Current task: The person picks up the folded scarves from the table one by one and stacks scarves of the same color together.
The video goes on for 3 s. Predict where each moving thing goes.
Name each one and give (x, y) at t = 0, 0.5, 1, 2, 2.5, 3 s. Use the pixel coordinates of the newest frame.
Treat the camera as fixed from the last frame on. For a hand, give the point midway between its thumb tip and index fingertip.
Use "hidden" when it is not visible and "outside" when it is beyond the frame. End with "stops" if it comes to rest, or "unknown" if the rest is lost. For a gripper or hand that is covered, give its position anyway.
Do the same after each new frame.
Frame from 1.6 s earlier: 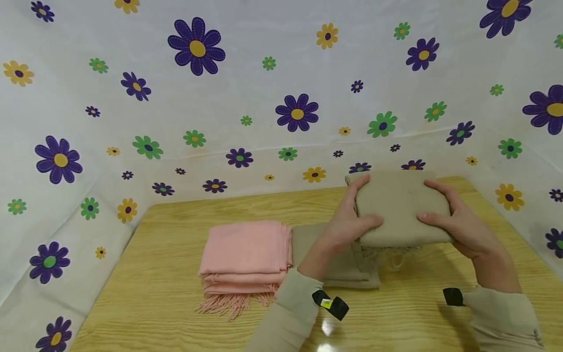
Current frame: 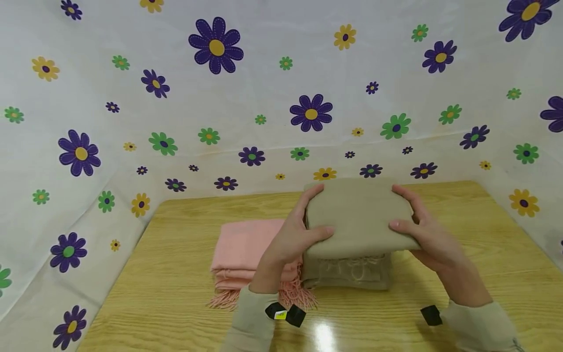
folded khaki fringed scarf: (357, 217) (348, 225) (347, 233) (345, 246) (344, 251) (342, 256)
left hand: (317, 204) (307, 211) (311, 222) (311, 239) (311, 239) (304, 245)
right hand: (374, 203) (360, 215) (357, 223) (352, 238) (349, 243) (347, 248)

